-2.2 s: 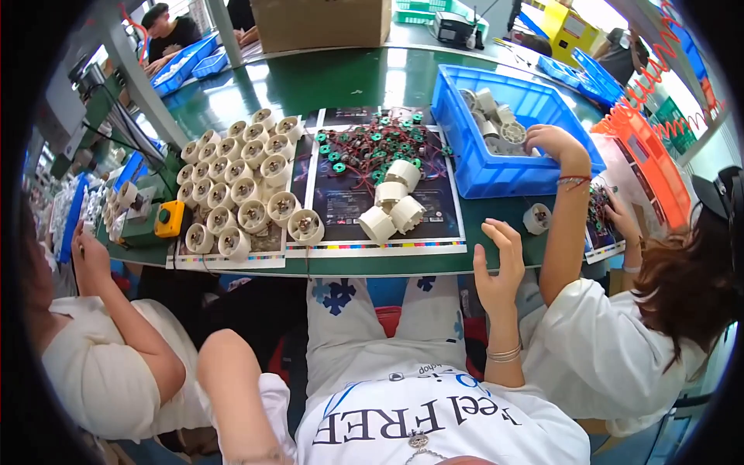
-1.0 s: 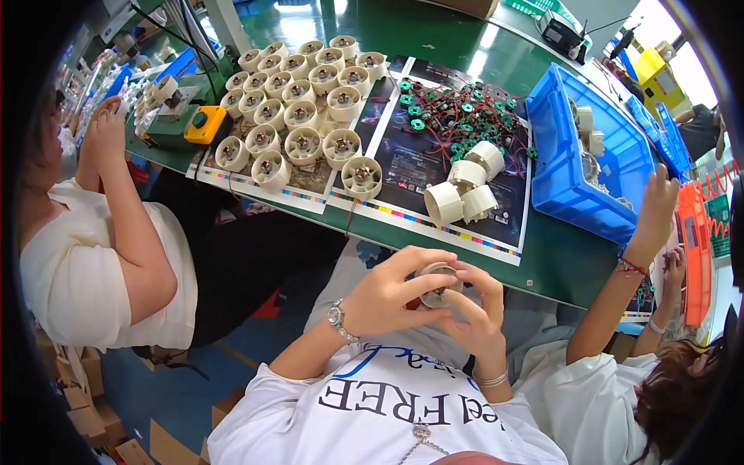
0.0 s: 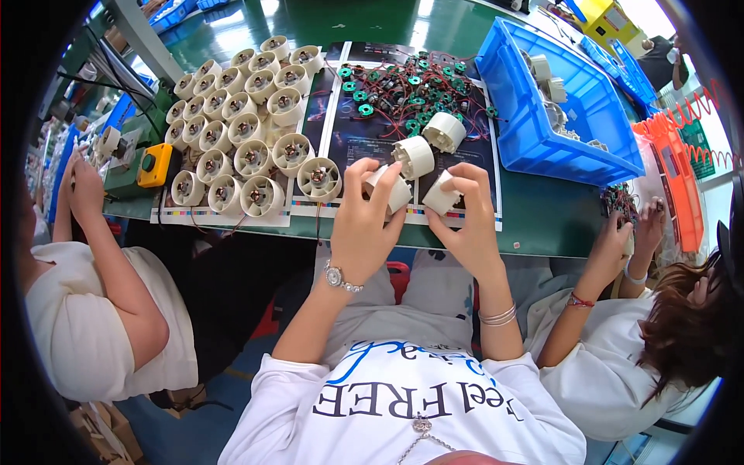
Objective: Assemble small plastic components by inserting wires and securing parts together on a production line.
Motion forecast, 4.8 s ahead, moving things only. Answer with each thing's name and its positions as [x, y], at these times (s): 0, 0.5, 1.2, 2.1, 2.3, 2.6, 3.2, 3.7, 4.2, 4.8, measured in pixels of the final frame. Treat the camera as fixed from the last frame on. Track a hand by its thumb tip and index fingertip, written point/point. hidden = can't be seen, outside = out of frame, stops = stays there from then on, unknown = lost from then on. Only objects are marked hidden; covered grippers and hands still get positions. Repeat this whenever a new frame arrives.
white round plastic housing: [389, 188] [392, 196] [389, 187] [396, 202] [401, 216] [405, 230] [421, 264] [416, 252] [416, 251] [425, 261]
white round plastic housing: [443, 193] [442, 178] [435, 179] stops
green motor board with red and black wires: hidden hidden [470, 169] [498, 199] [509, 203] [518, 224] [474, 270] [463, 280] [472, 272] [443, 278]
left hand: [405, 211]/[402, 166] [396, 205]/[393, 165] [390, 207]/[392, 170] [397, 221]/[391, 186] [398, 238]/[395, 195] [403, 257]/[404, 209] [429, 299]/[431, 239] [429, 277]/[413, 220] [416, 265]/[420, 235] [418, 281]/[427, 255]
right hand: [429, 216]/[433, 185] [450, 198]/[458, 171] [474, 187]/[470, 167] [483, 208]/[492, 192] [493, 208]/[502, 198] [519, 220]/[525, 214] [476, 270]/[467, 269] [462, 275]/[457, 272] [443, 277]/[449, 268] [437, 289]/[442, 275]

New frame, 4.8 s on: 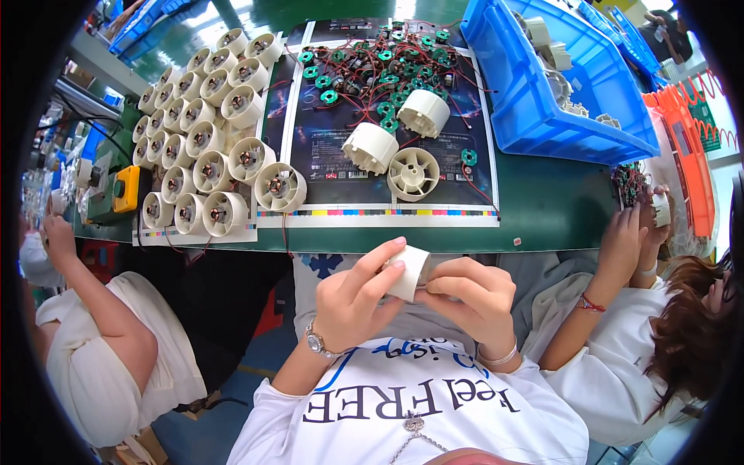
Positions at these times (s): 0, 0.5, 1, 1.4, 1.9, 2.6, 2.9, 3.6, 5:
white round plastic housing: [406, 272] [411, 285] [417, 309] [427, 311] [455, 303] [399, 244] [280, 229] [238, 195] [238, 195]
white round plastic housing: [370, 148] [370, 148] [370, 148] [370, 148] [370, 148] [370, 148] [370, 148] [370, 148] [361, 266]
green motor board with red and black wires: [468, 157] [468, 157] [468, 157] [468, 157] [468, 157] [468, 157] [468, 157] [474, 173] [459, 308]
left hand: [405, 287]/[409, 264] [407, 296]/[406, 272] [435, 328]/[419, 284] [456, 336]/[432, 285] [473, 307]/[466, 281] [395, 265]/[405, 237] [303, 234]/[275, 207] [302, 227]/[274, 201] [362, 300]/[363, 245]
right hand: [425, 297]/[429, 283] [427, 292]/[427, 274] [423, 323]/[427, 299] [428, 314]/[432, 288] [435, 295]/[436, 286] [416, 272]/[406, 265] [480, 199]/[462, 177] [482, 222]/[474, 193] [428, 310]/[428, 302]

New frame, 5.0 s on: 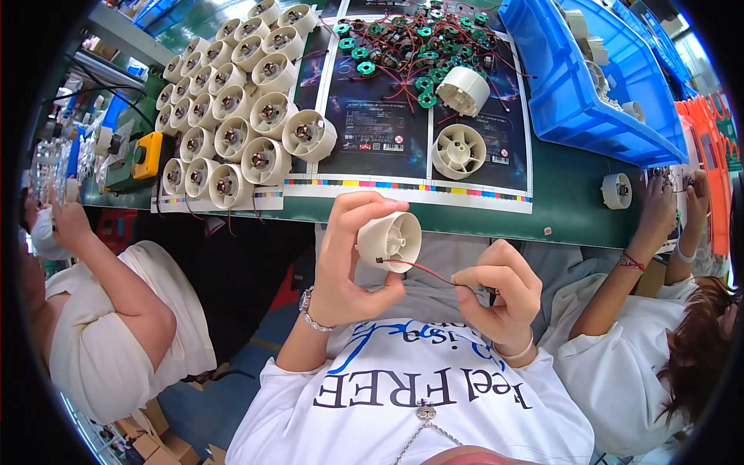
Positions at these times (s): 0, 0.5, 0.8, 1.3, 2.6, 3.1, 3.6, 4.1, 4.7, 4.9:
white round plastic housing: [389, 241] [400, 264] [413, 248] [408, 230] [429, 249] [433, 274] [461, 292] [488, 280] [489, 197] [467, 206]
green motor board with red and black wires: [488, 292] [470, 301] [467, 286] [457, 295] [456, 257] [458, 273] hidden hidden hidden hidden
left hand: [386, 278]/[394, 219] [412, 265]/[411, 261] [416, 260]/[432, 236] [397, 254]/[424, 220] [426, 269]/[443, 240] [426, 291]/[438, 262] [460, 319]/[464, 254] [503, 288]/[507, 246] [483, 272]/[496, 211] [449, 235]/[477, 209]
right hand: [454, 293]/[455, 284] [438, 300]/[440, 291] [434, 288]/[439, 277] [430, 300]/[428, 293] [451, 268]/[448, 251] [444, 292]/[446, 266] [459, 298]/[463, 270] [462, 277]/[463, 266] [491, 228]/[493, 214] [474, 239]/[473, 228]

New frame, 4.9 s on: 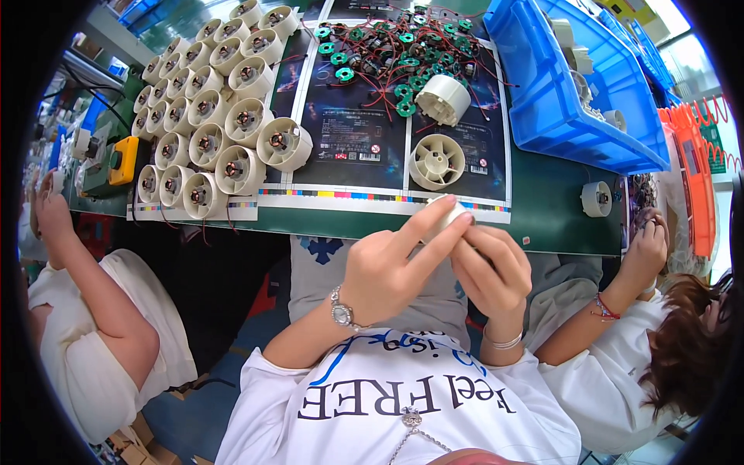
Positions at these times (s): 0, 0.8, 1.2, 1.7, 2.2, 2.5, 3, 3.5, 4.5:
white round plastic housing: [449, 216] [193, 196] [191, 180] stops
white round plastic housing: [437, 162] [437, 162] [437, 162] [437, 162] [426, 172] [383, 191] [384, 193] [367, 209] [372, 258]
white round plastic housing with motor coil: [596, 199] [594, 209] [572, 213] [389, 268] [262, 227] [266, 192] [268, 166] stops
green motor board with red and black wires: hidden hidden hidden hidden hidden [412, 106] [408, 118] [485, 220] [458, 289]
left hand: [430, 244]/[458, 218] [214, 207]/[181, 183] [215, 202]/[162, 187] [408, 296]/[400, 234] [290, 228]/[254, 220] [289, 207]/[261, 187] [305, 205]/[269, 165] [384, 232]/[375, 203] [394, 274]/[362, 223]
right hand: [455, 249]/[455, 238] [582, 207]/[595, 185] [551, 217]/[588, 196] [381, 295]/[380, 262] [413, 228]/[411, 182] [378, 199]/[385, 141] [378, 170]/[399, 130] [466, 217]/[471, 205] [441, 294]/[442, 293]

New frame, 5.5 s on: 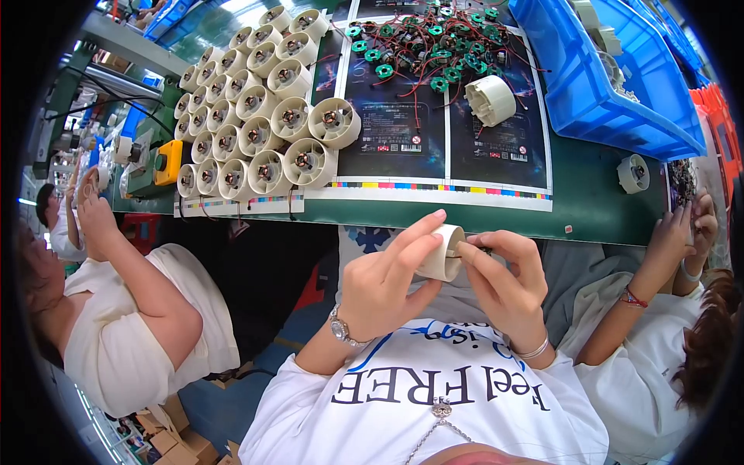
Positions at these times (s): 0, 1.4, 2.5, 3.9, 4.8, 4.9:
white round plastic housing: [441, 252] [492, 284] [339, 210] [191, 208] [193, 183] [192, 187]
white round plastic housing with motor coil: [634, 173] [634, 173] [628, 171] [551, 188] [543, 188] [542, 188]
left hand: [435, 270]/[441, 235] [502, 292]/[514, 255] [347, 233]/[325, 228] [199, 213]/[185, 221] [234, 193]/[192, 193] [228, 193]/[184, 198]
right hand: [458, 268]/[457, 253] [462, 267]/[457, 247] [602, 182]/[619, 159] [538, 200]/[559, 193] [526, 207]/[540, 192] [524, 207]/[535, 193]

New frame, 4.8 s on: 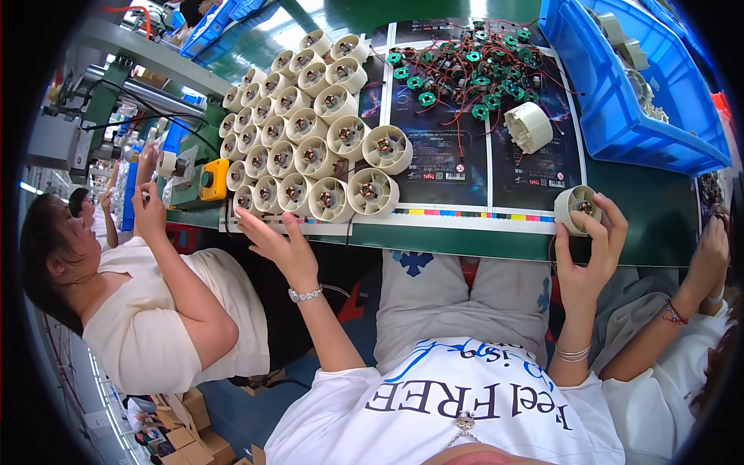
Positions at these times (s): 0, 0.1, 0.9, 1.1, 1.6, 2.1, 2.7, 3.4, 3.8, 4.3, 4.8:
white round plastic housing: [528, 127] [528, 127] [528, 127] [528, 127] [528, 127] [528, 127] [528, 127] [528, 127] [531, 126] [474, 202] [439, 274]
white round plastic housing with motor coil: [372, 192] [372, 192] [363, 162] [362, 161] [362, 153] stops
white round plastic housing with motor coil: [578, 209] [577, 209] [570, 204] [567, 203] [506, 195] [377, 195] stops
green motor board with red and black wires: hidden hidden hidden hidden hidden hidden [492, 174] [539, 231] [577, 214] [566, 214] [513, 296]
left hand: [282, 210]/[239, 208] [276, 211]/[231, 213] [377, 175]/[376, 156] [409, 182]/[415, 157] [448, 218]/[462, 187] [380, 228]/[391, 209] [478, 235]/[494, 216] [518, 256]/[537, 231] [565, 187]/[556, 125] [485, 226]/[491, 184] [474, 282]/[450, 250]
right hand: [563, 227]/[575, 213] [561, 228]/[570, 214] [557, 229]/[555, 208] [553, 228]/[557, 206] [504, 237]/[501, 210] [463, 188]/[444, 162] [535, 258]/[530, 240] [531, 246]/[529, 218] [571, 207]/[573, 188] [559, 216]/[559, 209] [485, 293]/[498, 293]

